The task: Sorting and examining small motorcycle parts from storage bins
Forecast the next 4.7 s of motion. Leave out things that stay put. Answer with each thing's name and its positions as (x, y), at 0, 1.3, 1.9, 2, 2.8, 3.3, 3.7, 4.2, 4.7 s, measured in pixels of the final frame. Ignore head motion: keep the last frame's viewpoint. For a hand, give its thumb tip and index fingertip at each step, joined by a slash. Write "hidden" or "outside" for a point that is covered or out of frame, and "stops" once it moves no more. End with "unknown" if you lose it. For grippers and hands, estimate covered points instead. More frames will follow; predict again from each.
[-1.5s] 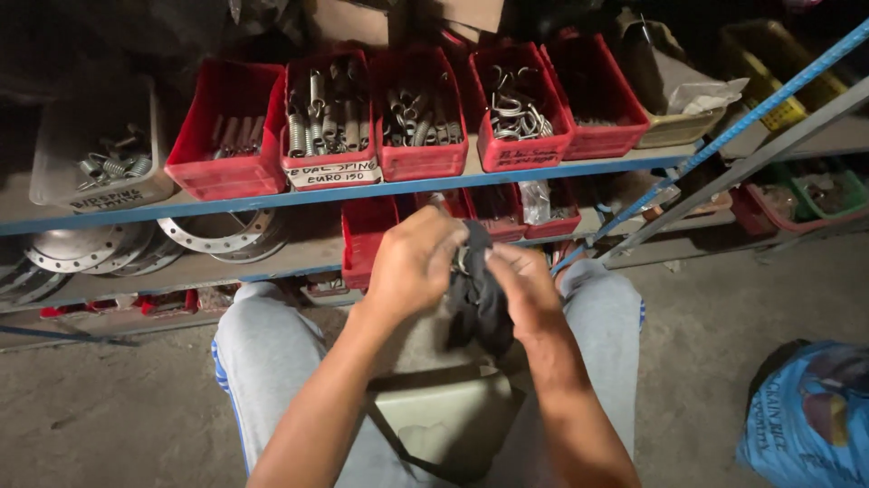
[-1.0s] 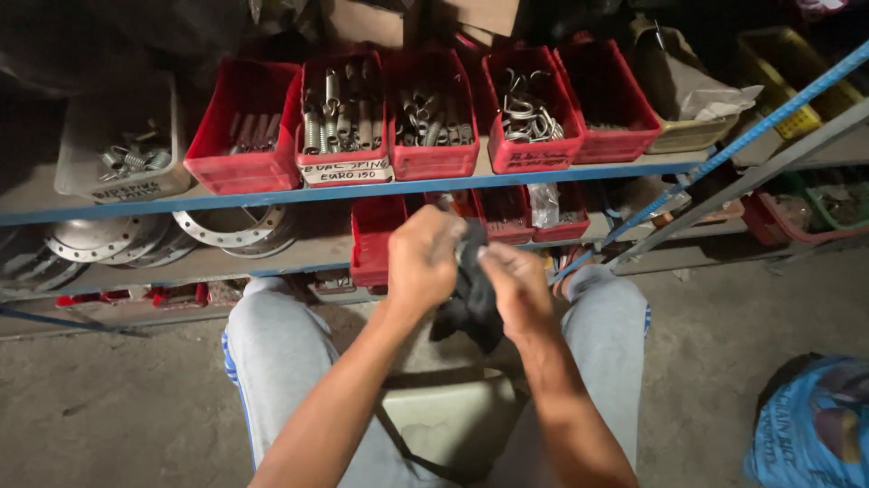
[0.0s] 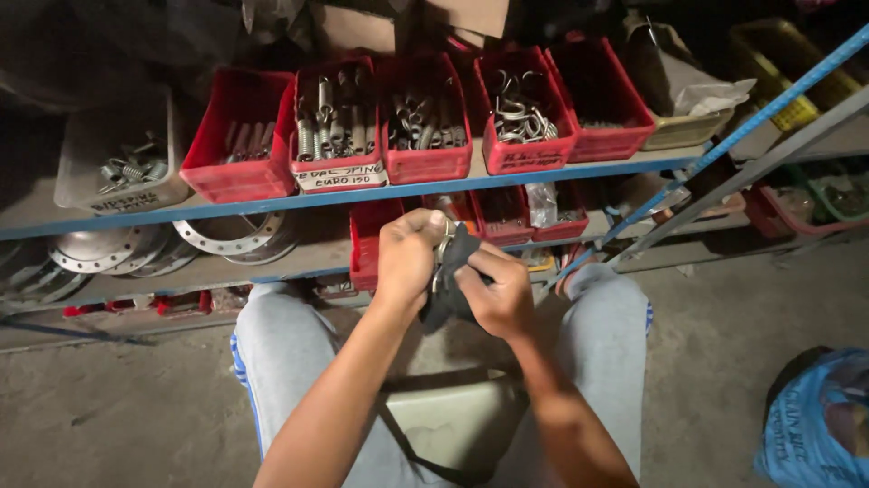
black cloth rag: (452, 282) (485, 244) (486, 240) (487, 242) (560, 256) (542, 257) (525, 261) (567, 253) (564, 270)
empty small red bin: (369, 244) (369, 244) (369, 244) (369, 244) (369, 244) (392, 233) (395, 231) (354, 223) (362, 216)
left hand: (441, 222)/(454, 222) (469, 225)/(479, 225) (467, 228)/(478, 226) (468, 230)/(480, 227) (459, 278)/(457, 265) (410, 284)/(409, 282) (423, 280)/(419, 276) (391, 262)/(383, 251) (380, 249)/(379, 238)
right hand: (451, 263)/(459, 289) (490, 232)/(478, 228) (498, 237)/(482, 231) (491, 231)/(479, 224) (607, 225)/(593, 206) (585, 223)/(571, 200) (554, 219)/(540, 210) (634, 218)/(617, 199) (630, 222)/(614, 206)

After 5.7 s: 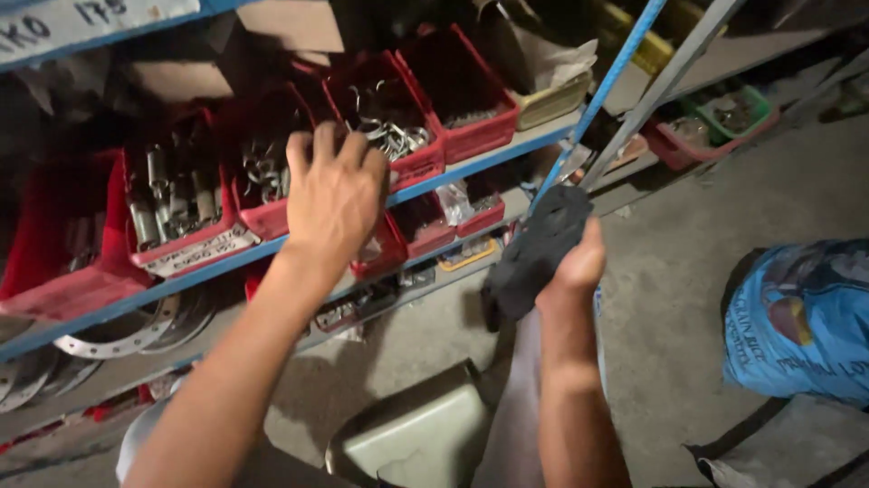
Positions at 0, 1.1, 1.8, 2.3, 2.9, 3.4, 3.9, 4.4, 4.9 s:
black cloth rag: (535, 255) (404, 337) (377, 365) (365, 396) (341, 394) (330, 391) (281, 407) (311, 395) (344, 363)
small red bin of thin springs: (422, 224) (422, 224) (425, 224) (423, 234) (371, 278) (320, 296) (255, 307) (299, 294) (344, 271)
small red bin with white-orange packet: (379, 248) (379, 248) (379, 248) (379, 248) (379, 248) (379, 248) (347, 252) (382, 240) (357, 245)
left hand: (382, 165)/(372, 171) (398, 338)/(393, 342) (360, 373)/(356, 383) (365, 358)/(367, 361) (352, 337)/(361, 337) (319, 337)/(323, 344) (249, 341)/(258, 354) (296, 330)/(298, 346) (328, 302)/(321, 318)
right hand: (585, 213)/(567, 200) (411, 262)/(412, 276) (431, 234)/(436, 238) (431, 247)/(440, 253) (390, 322)/(413, 314) (359, 332)/(374, 331) (358, 284)/(361, 266) (410, 261)/(409, 250) (387, 272)/(390, 266)

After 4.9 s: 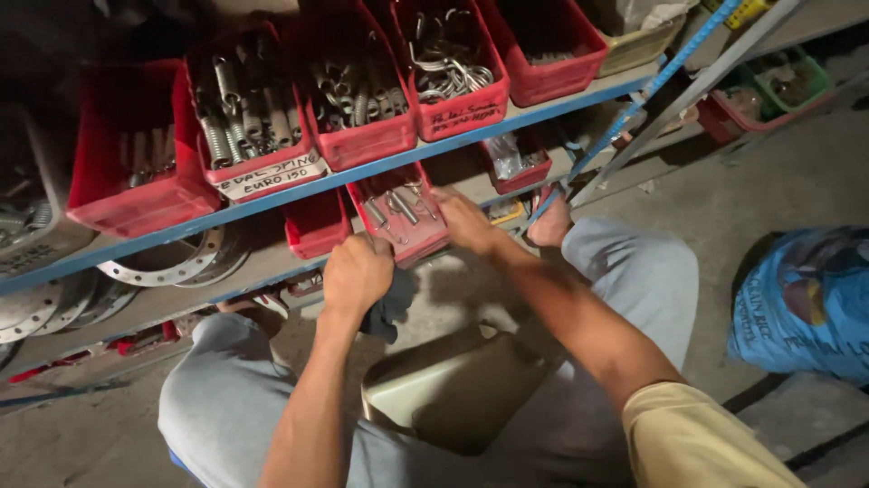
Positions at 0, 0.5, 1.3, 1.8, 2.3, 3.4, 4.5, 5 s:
black cloth rag: (391, 304) (421, 285) (405, 264) (386, 280) (343, 310) (355, 296) (361, 330) (349, 308)
empty small red bin: (316, 224) (316, 224) (316, 224) (316, 224) (313, 234) (331, 232) (382, 200) (357, 210)
small red bin of thin springs: (399, 211) (434, 194) (447, 189) (435, 189) (428, 184) stops
small red bin with white-orange packet: (404, 190) (377, 193) (389, 204) (381, 208) (375, 215) (411, 215) (325, 251) (309, 236)
left hand: (379, 243)/(369, 258) (427, 227)/(414, 239) (398, 241)/(382, 233) (364, 256)/(362, 231) (315, 264)/(311, 268) (317, 256)/(325, 270) (325, 300)/(328, 301) (310, 275)/(311, 277)
right hand: (432, 220)/(435, 215) (460, 210)/(470, 216) (482, 180)/(486, 196) (465, 180)/(481, 187) (393, 210)/(394, 211) (406, 189)/(414, 188) (314, 237)/(317, 209) (392, 205)/(388, 185)

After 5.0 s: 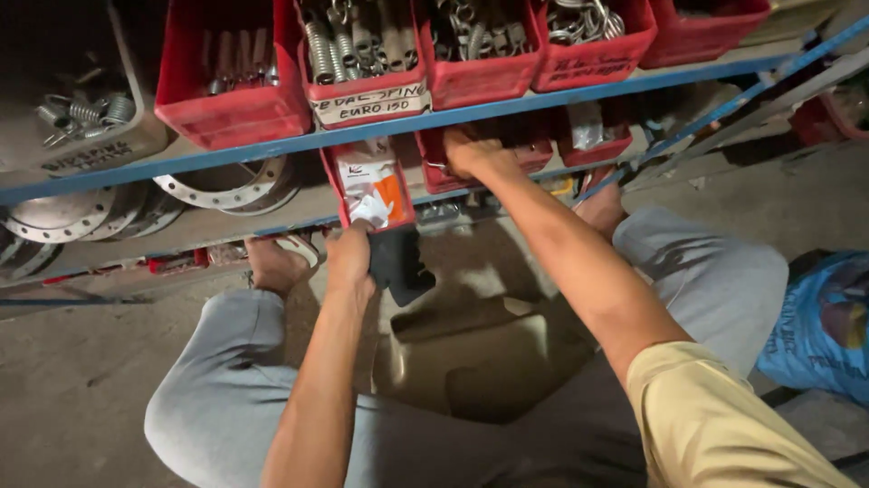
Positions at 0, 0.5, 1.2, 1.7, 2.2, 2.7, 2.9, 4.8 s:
small red bin with white-orange packet: (369, 183) (372, 184) (381, 190) (381, 188) (386, 184) (381, 181) (384, 181) (391, 190)
silver torsion spring: hidden hidden hidden (438, 152) (400, 181) (388, 202) stops
left hand: (365, 224)/(362, 227) (365, 220)/(362, 225) (387, 213)/(381, 221) (383, 213)/(376, 225) (388, 216)/(385, 223) (390, 209)/(379, 217) (387, 212)/(387, 220) (386, 223)/(385, 232)
right hand: (459, 164)/(454, 142) (458, 134)/(471, 135) (445, 138)/(451, 138) (436, 162)/(444, 152) (403, 192)/(392, 180) (421, 167)/(406, 169) (450, 137)/(441, 135) (450, 136)/(454, 133)

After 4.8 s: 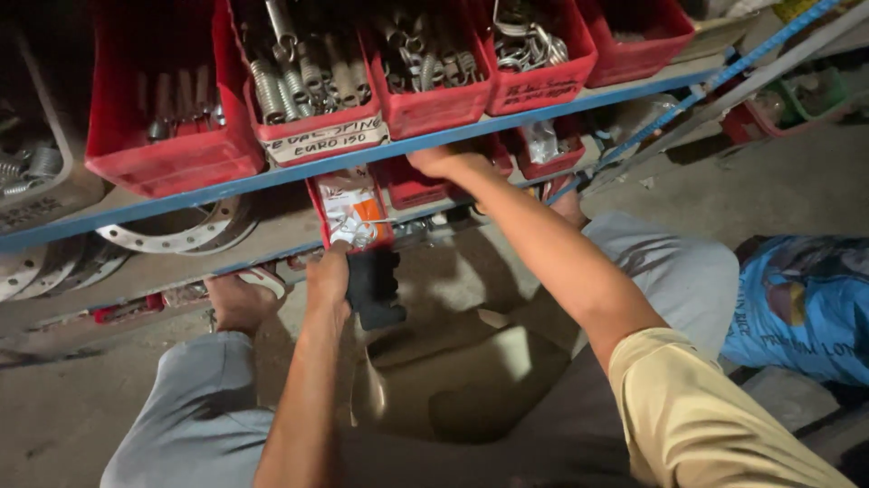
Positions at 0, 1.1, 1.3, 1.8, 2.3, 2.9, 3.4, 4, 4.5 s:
black cloth rag: (373, 286) (369, 278) (367, 277) (361, 276) (363, 276) (365, 274) (361, 275) (362, 269) (382, 251)
small red bin with white-orange packet: (350, 207) (332, 200) (330, 199) (322, 199) (323, 199) (334, 197) (337, 202) (340, 197) (368, 188)
silver torsion spring: hidden (345, 176) (336, 185) (343, 182) (338, 183) (330, 203) stops
left hand: (348, 241)/(348, 250) (334, 235)/(346, 249) (343, 230)/(344, 242) (323, 234)/(341, 244) (324, 232)/(340, 245) (336, 235)/(341, 246) (332, 225)/(328, 240) (331, 224)/(327, 237) (348, 208)/(344, 199)
right hand: (407, 150)/(411, 147) (358, 171)/(353, 143) (356, 174)/(345, 142) (358, 179)/(340, 151) (355, 175)/(342, 158) (372, 185)/(368, 170) (444, 194)/(440, 175) (448, 197)/(445, 171) (463, 187)/(464, 173)

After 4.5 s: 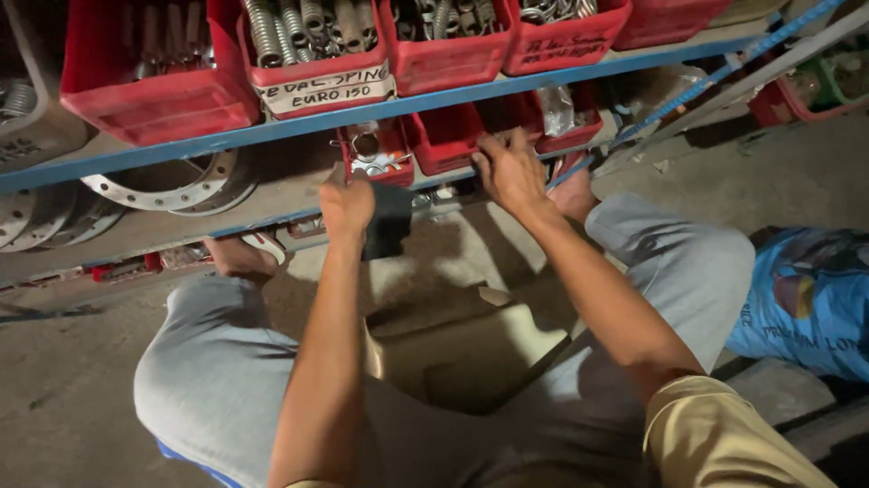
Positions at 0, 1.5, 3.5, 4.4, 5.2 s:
black cloth rag: (387, 221) (399, 316) (401, 182) (430, 164) (456, 193)
empty small red bin: (445, 140) (396, 194) (333, 224) (334, 211) (395, 226)
small red bin with white-orange packet: (376, 153) (265, 196) stops
left hand: (355, 173)/(351, 164) (405, 242)/(390, 252) (305, 283)/(303, 252) (309, 267)/(291, 228) (384, 279)/(372, 264)
right hand: (475, 159)/(477, 145) (456, 262)/(462, 232) (427, 180)/(430, 161) (453, 118)/(436, 108) (454, 220)/(458, 183)

